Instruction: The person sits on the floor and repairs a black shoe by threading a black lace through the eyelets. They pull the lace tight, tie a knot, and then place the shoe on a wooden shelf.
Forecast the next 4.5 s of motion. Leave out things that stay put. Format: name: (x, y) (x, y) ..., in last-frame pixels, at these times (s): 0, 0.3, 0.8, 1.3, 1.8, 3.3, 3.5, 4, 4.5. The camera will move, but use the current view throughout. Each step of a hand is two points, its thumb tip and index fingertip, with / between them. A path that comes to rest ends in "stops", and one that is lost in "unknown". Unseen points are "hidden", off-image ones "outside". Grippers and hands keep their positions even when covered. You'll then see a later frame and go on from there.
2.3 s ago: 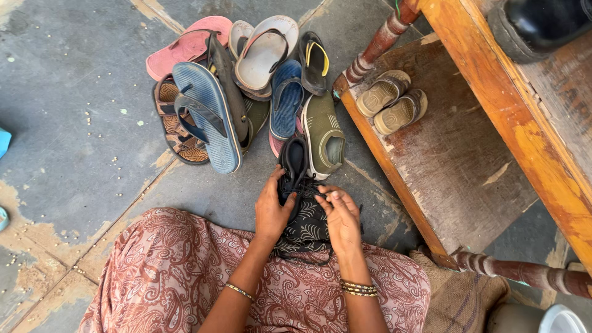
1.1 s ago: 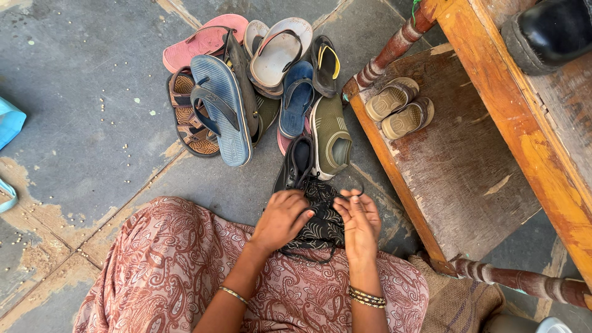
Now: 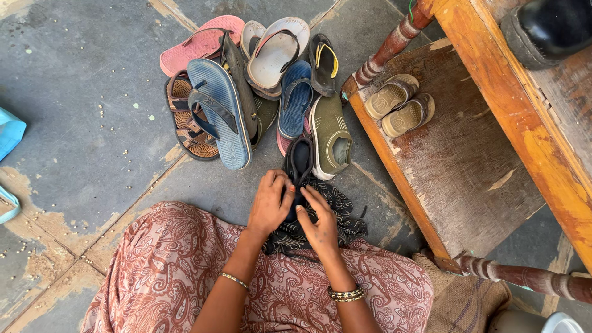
black shoelace: (298, 188) (296, 191) (299, 187) (298, 192) (290, 185) (246, 183) (245, 182) (284, 193) (283, 195)
left hand: (292, 189)/(288, 185) (298, 199)/(285, 196) (307, 185)/(304, 192) (298, 194)/(299, 192) (284, 184)/(279, 184) (283, 185)/(275, 189) (283, 183)/(274, 187) (277, 181)/(270, 187) (275, 181)/(269, 190)
right hand: (299, 208)/(304, 188) (297, 213)/(302, 191) (296, 214)/(300, 195) (297, 214)/(298, 197) (297, 214)/(298, 193) (293, 195)/(296, 188) (294, 197)/(297, 190) (299, 212)/(303, 207) (289, 212)/(288, 208)

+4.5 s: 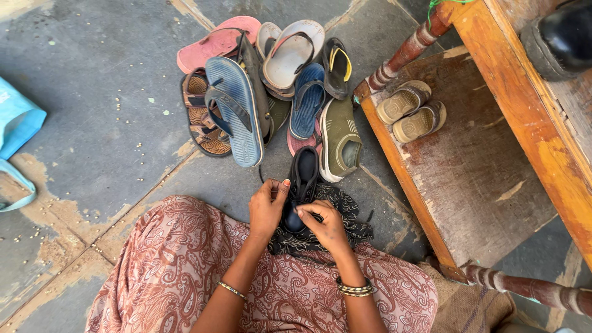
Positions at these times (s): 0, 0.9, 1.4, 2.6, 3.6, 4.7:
black lace-up shoe: (300, 188) (219, 217) (172, 236) (164, 248) (187, 235) (188, 234)
black shoelace: (294, 197) (219, 217) (172, 235) (168, 249) (215, 242) (229, 237)
blue flip-flop with dark gray strap: (234, 112) (225, 110) (195, 109) (119, 126) stops
left hand: (287, 182)/(281, 191) (175, 193)/(187, 198) (123, 237)/(148, 230) (132, 222)/(151, 226) (170, 231)/(170, 234) (148, 230)/(158, 231)
right hand: (299, 214)/(299, 210) (260, 242)/(257, 242) (211, 243)/(214, 249) (194, 311)/(188, 314) (242, 230)/(258, 249) (250, 215)/(246, 216)

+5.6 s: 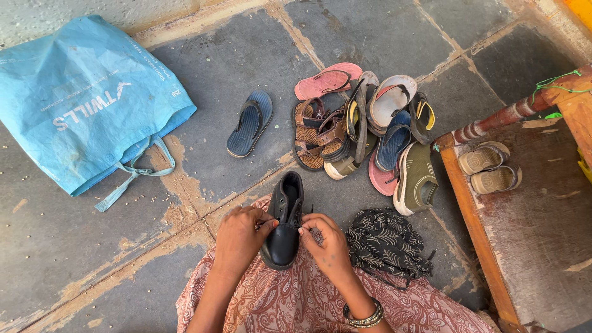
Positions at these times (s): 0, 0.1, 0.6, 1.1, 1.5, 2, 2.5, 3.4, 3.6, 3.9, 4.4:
black lace-up shoe: (283, 220) (283, 220) (325, 212) (355, 220) (361, 222) (372, 226) (382, 226) (354, 219) stops
black shoelace: (298, 223) (297, 222) (328, 213) (305, 234) (358, 229) (385, 225) (395, 222) (356, 223) stops
left hand: (277, 223)/(268, 221) (277, 216)/(264, 217) (315, 201)/(314, 212) (351, 207)/(348, 212) (350, 200)/(351, 206) (379, 215)/(383, 217) (376, 212)/(377, 219) (342, 218)/(340, 210) (344, 220)/(339, 217) (336, 222)/(335, 215) (345, 222)/(342, 215)
right hand: (303, 232)/(306, 229) (306, 231)/(306, 231) (360, 215)/(358, 215) (384, 228)/(379, 230) (409, 226)/(395, 216) (419, 227)/(399, 218) (449, 237)/(429, 236) (370, 234)/(369, 227) (363, 230)/(365, 225) (362, 228)/(366, 219) (365, 227)/(366, 218)

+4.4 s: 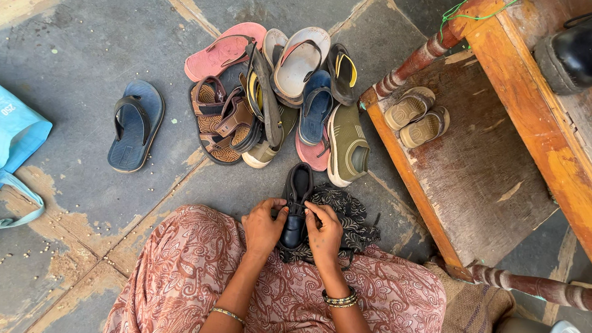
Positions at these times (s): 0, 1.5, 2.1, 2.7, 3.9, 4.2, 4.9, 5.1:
black shoelace: (295, 208) (298, 212) (304, 212) (298, 212) (292, 209) (275, 195) (245, 201) (245, 198)
left hand: (286, 210)/(283, 203) (295, 213)/(291, 206) (303, 213)/(288, 205) (293, 212)/(287, 206) (287, 201)/(284, 202) (249, 183)/(253, 182) (170, 174)/(172, 175) (182, 169)/(184, 171)

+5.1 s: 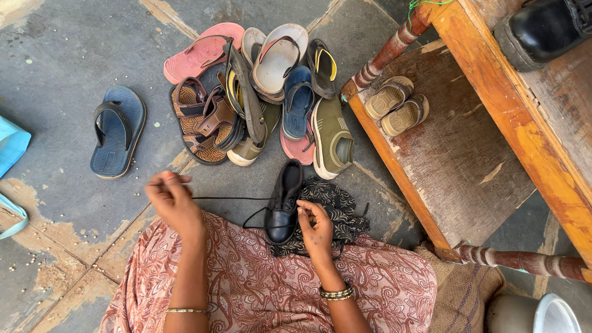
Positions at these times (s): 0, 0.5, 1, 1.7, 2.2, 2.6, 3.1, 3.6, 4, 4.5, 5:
black shoelace: (233, 198) (222, 193) (229, 195) (255, 194) (246, 196) (229, 193) (228, 192) (232, 194) (237, 192) (247, 194) (248, 195)
left hand: (168, 173)/(169, 175) (257, 205)/(262, 197) (275, 210)/(269, 211) (224, 177)/(240, 182) (228, 179)/(226, 167) (278, 198)/(281, 187) (278, 195)/(276, 188) (280, 198)/(282, 187) (290, 206)/(288, 201) (297, 206)/(295, 202) (302, 211)/(301, 203)
right hand: (299, 210)/(298, 202) (300, 209)/(301, 198) (302, 208)/(301, 198) (300, 207)/(299, 196) (299, 207)/(298, 197) (298, 209)/(298, 193) (292, 211)/(291, 194) (292, 210)/(296, 191) (299, 205)/(304, 197) (308, 207)/(317, 190) (312, 206)/(314, 191)

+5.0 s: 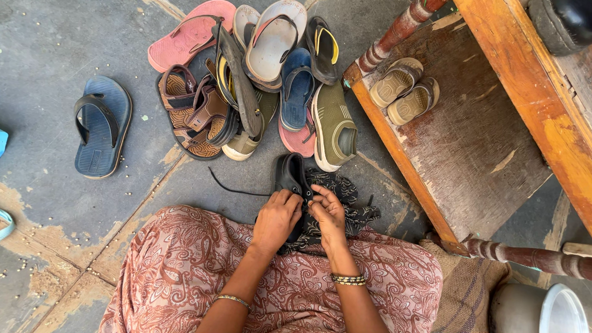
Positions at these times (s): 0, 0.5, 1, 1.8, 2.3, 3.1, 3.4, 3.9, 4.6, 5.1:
black lace-up shoe: (291, 196) (291, 196) (288, 196) (287, 196) (284, 205) (280, 207) (279, 206) stops
black shoelace: (243, 192) (242, 192) (240, 194) (239, 194) (299, 200) (302, 202) (230, 202) stops
left hand: (300, 209)/(299, 201) (299, 205)/(299, 198) (293, 203)/(294, 198) (292, 202)/(293, 196) (266, 200)/(269, 190) (279, 203)/(278, 191) (281, 204)/(277, 192) (271, 199)/(264, 190) (268, 199)/(265, 189) (271, 196)/(269, 190)
right hand: (311, 202)/(313, 186) (310, 201)/(311, 187) (304, 203)/(303, 194) (308, 200)/(308, 199) (362, 200)/(361, 199) (359, 186)/(360, 178) (291, 201)/(293, 190) (279, 198)/(280, 192) (275, 204)/(278, 198) (280, 201)/(280, 194)

